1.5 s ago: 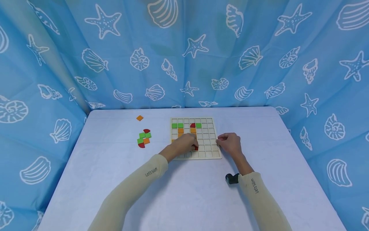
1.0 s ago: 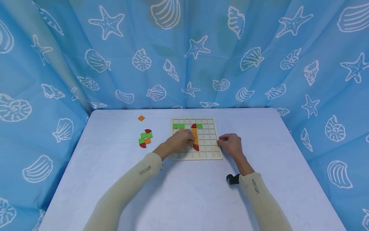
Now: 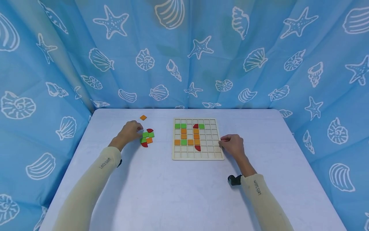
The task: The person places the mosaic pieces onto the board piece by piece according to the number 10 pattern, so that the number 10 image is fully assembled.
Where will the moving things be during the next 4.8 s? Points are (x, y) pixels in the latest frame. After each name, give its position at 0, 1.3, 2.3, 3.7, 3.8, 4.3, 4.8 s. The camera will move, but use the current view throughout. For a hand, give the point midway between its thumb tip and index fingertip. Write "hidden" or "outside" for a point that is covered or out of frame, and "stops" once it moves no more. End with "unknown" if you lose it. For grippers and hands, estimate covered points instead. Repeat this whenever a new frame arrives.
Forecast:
green square tile: (145, 135) (146, 134) (172, 130) (205, 147) stops
left hand: (148, 132) (153, 135) (178, 130) (210, 148) (210, 148) (210, 149) (208, 147)

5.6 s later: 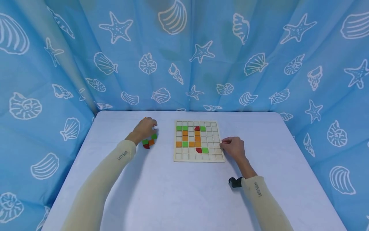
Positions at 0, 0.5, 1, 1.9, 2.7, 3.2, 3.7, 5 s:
red quarter-circle tile: hidden hidden hidden (154, 130) (184, 132) (204, 144) (213, 150) (212, 150)
left hand: (162, 129) (158, 131) (160, 129) (160, 130) (187, 131) (208, 142) (216, 147) (216, 150)

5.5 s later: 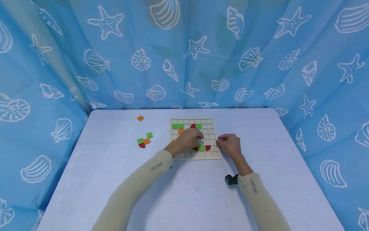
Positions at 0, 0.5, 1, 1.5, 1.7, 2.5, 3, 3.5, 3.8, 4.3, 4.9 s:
green square tile: (141, 141) (141, 141) (141, 141) (140, 138) (140, 139) (139, 138) (148, 133) (173, 128) (188, 128) (203, 130) (206, 130)
left hand: (204, 140) (172, 132) (148, 136) (148, 139) (148, 140) (146, 138) (153, 133) (178, 128) (192, 129) (207, 130) (211, 131)

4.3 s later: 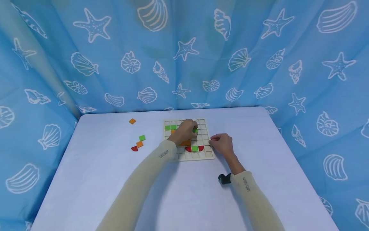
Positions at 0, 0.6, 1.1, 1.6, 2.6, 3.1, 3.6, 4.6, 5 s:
red quarter-circle tile: (134, 149) (134, 149) (134, 149) (134, 149) (134, 149) (135, 148) (133, 140) (133, 141) (136, 139)
left hand: (200, 131) (203, 131) (202, 133) (198, 132) (143, 133) (140, 146) (140, 142) (141, 142) (143, 139)

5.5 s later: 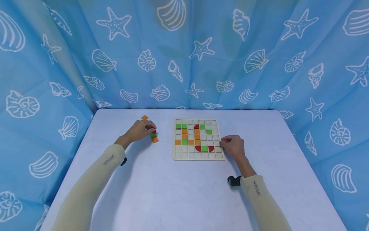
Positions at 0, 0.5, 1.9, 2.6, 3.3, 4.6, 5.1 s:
red quarter-circle tile: (153, 132) (170, 128) (209, 125) stops
left hand: (160, 129) (175, 124) (212, 122) (212, 125) (212, 128) (159, 117) (151, 119)

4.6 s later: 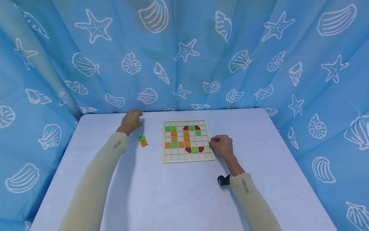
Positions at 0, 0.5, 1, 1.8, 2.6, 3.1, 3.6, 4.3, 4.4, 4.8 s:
orange square tile: hidden (134, 121) (134, 121) (152, 120) (187, 131) (198, 137) stops
left hand: (147, 120) (139, 122) (139, 123) (158, 121) (191, 130) (202, 135) (204, 135) (201, 135) (198, 133) (165, 128)

